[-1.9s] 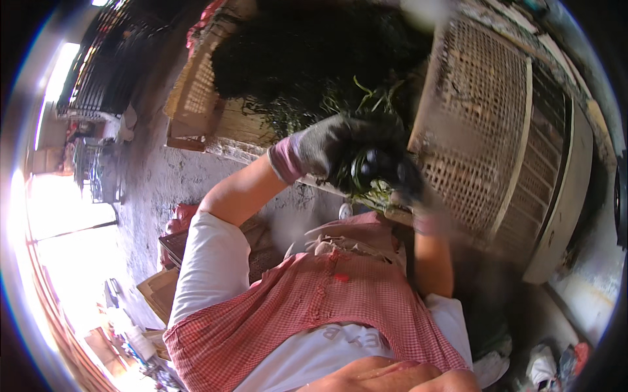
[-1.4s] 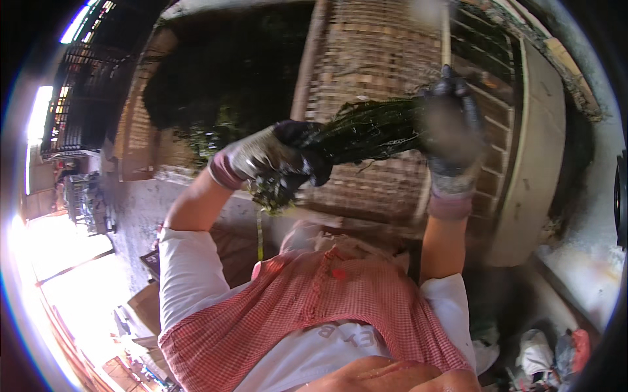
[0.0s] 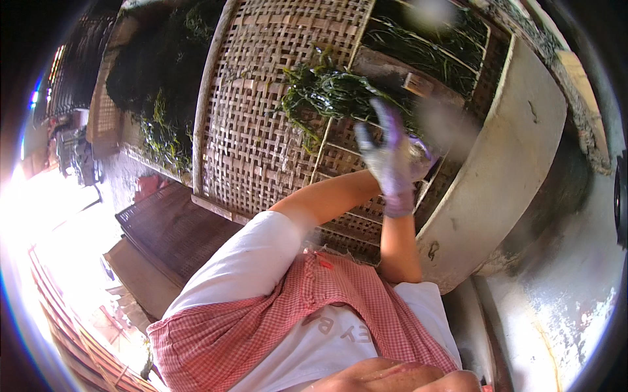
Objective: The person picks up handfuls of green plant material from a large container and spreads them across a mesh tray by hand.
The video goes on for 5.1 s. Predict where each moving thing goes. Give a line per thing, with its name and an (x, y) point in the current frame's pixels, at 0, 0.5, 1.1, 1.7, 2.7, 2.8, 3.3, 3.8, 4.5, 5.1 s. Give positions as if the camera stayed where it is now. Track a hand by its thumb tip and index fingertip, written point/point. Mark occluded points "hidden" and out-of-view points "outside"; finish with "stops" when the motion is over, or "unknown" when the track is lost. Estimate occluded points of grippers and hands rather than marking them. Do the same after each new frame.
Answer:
bunch of green seaweed strands: (358, 100) (329, 97) (372, 107) (369, 103) (396, 103) (391, 111) hidden hidden hidden hidden
bunch of green seaweed strands: hidden hidden hidden hidden hidden hidden hidden hidden (165, 113) (97, 109)
wooden press block with handle: (416, 84) (416, 84) (416, 84) (416, 84) (416, 84) (416, 84) (363, 119) (345, 128) stops
left hand: (410, 142)/(424, 140) (348, 105)/(349, 95) (367, 140)/(367, 136) (369, 144)/(372, 131) (390, 127)/(400, 99) (381, 133)/(388, 103) (210, 206)/(200, 194) (212, 182)/(208, 167) (159, 139)/(163, 132) (62, 129)/(56, 124)
right hand: (360, 125)/(378, 102) (326, 117)/(321, 72) (398, 118)/(409, 106) (370, 108)/(364, 96) (424, 101)/(424, 90) (419, 94)/(426, 80) (378, 112)/(387, 95) (183, 166)/(172, 150) (170, 103)/(171, 89) (60, 103)/(72, 84)

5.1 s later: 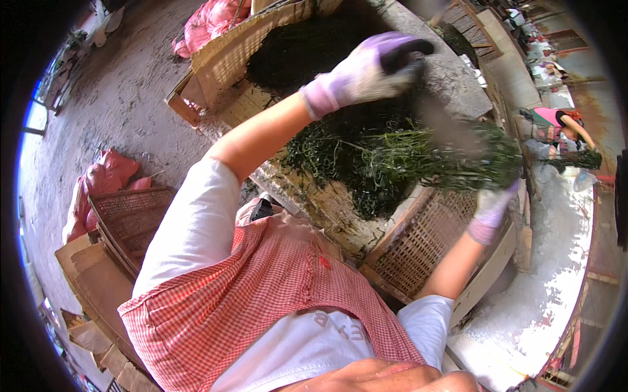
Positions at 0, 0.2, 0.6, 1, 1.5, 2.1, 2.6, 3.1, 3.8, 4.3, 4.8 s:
bunch of green seaweed strands: (451, 159) (534, 178) (517, 216) (418, 165) (418, 144) (439, 178) (424, 129) (448, 85) (414, 244) (481, 284) (458, 260)
left hand: (416, 75)/(429, 54) (488, 192)/(491, 165) (429, 199)/(448, 120) (413, 195)/(423, 186) (454, 145)/(455, 140) (477, 159)/(477, 157) (447, 103)/(448, 87) (543, 26)/(537, 12) (382, 250)/(383, 253) (469, 281)/(467, 281) (452, 248)/(448, 247)
right hand: (518, 166)/(505, 146) (581, 200)/(576, 174) (545, 218)/(548, 196) (457, 154)/(450, 134) (409, 171)/(421, 158) (421, 191)/(433, 177) (389, 207)/(393, 198) (366, 209)/(364, 205) (445, 237)/(448, 225) (502, 298)/(504, 290) (470, 261)/(472, 255)

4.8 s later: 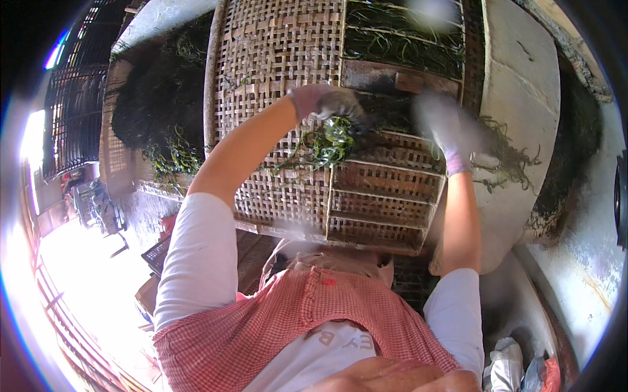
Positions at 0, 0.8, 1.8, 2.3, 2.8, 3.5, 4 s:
bunch of green seaweed strands: (392, 122) (371, 111) (370, 110) (372, 114) (332, 110) (381, 111) (379, 108)
left hand: (345, 114)/(349, 116) (331, 164)/(319, 130) (437, 145)/(441, 129) (430, 155)/(441, 149) (373, 145)/(374, 128) (379, 140)/(377, 138) (384, 142)/(382, 133)
right hand: (440, 107)/(433, 94) (479, 140)/(470, 136) (466, 134)/(462, 109) (301, 105)/(297, 96) (333, 124)/(325, 80) (414, 123)/(404, 90) (410, 109)/(399, 97)

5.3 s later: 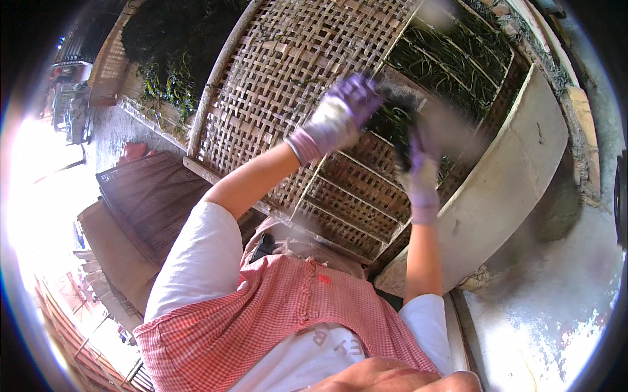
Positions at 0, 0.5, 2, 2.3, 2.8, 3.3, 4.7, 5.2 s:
bunch of green seaweed strands: hidden hidden (174, 64) (144, 58) hidden (88, 28) (75, 62) (106, 101)
wooden press block with handle: (432, 113) (413, 114) hidden hidden hidden hidden (406, 136) (406, 136)
left hand: (366, 113)/(381, 89) (280, 147)/(275, 118) (168, 92)/(176, 84) (109, 61)/(109, 48) (104, 67)/(101, 45) (91, 101)/(109, 59) unknown
right hand: (403, 150)/(408, 127) (417, 139)/(425, 118) (174, 52)/(182, 52) (134, 21)/(147, 16) unknown

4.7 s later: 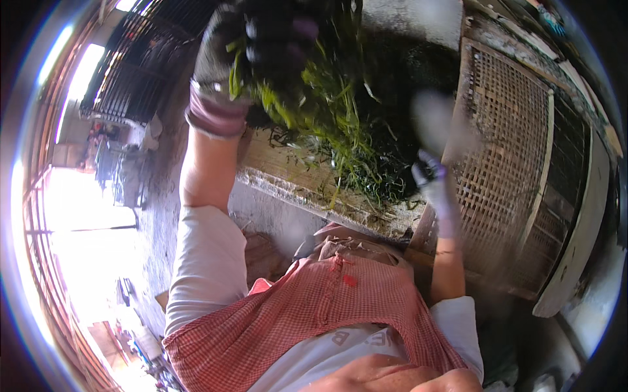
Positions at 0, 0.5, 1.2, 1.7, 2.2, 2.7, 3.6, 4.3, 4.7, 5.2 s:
bunch of green seaweed strands: (304, 73) (402, 174) (555, 230) (519, 211) (508, 201) (526, 212) (510, 210) (514, 202) (526, 214) (526, 215)
left hand: (238, 26)/(280, 17) (358, 202)/(381, 203) (550, 227)/(550, 229) (473, 172)/(477, 175) (386, 193)/(375, 184) (562, 203)/(568, 192) (543, 250)/(543, 240) (533, 222)/(535, 212) (531, 233)/(529, 228) (537, 253)/(536, 245)
right hand: (419, 167)/(419, 156) (486, 167)/(475, 144) (587, 248)/(585, 241) (551, 219)/(549, 215) (552, 218)/(546, 214) (557, 225)/(554, 220) (543, 227)/(544, 218) (535, 211)/(538, 192) (544, 226)/(550, 209) (542, 220)/(538, 212)

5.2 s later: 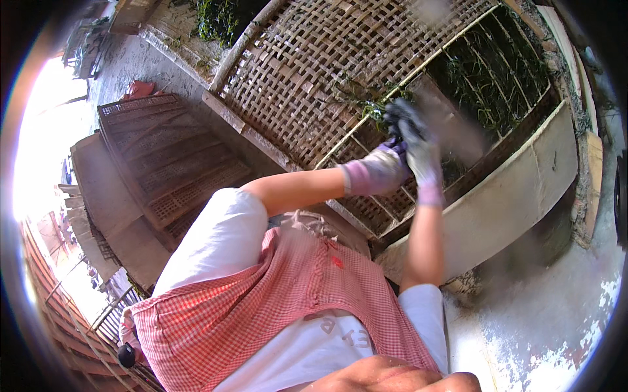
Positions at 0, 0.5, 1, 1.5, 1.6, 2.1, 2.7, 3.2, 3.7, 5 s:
bunch of green seaweed strands: (394, 120) (424, 127) (413, 125) (419, 120) (416, 132) (404, 143) hidden hidden hidden hidden
bunch of green seaweed strands: hidden hidden hidden hidden hidden hidden hidden (235, 16) outside outside
wooden press block with handle: (448, 120) (448, 120) (448, 120) (448, 120) (448, 120) (426, 139) (399, 140) stops
left hand: (393, 178)/(398, 169) (413, 126)/(423, 104) (387, 120)/(399, 95) (399, 115)/(406, 70) (392, 140)/(408, 115) (285, 119)/(288, 95) (172, 81)/(169, 65) (172, 45)/(174, 34) unknown
right hand: (403, 123)/(399, 108) (405, 129)/(418, 104) (400, 143)/(400, 121) (415, 146)/(420, 127) (421, 148)/(423, 129) (426, 155)/(440, 133) (226, 46)/(217, 24) outside unknown

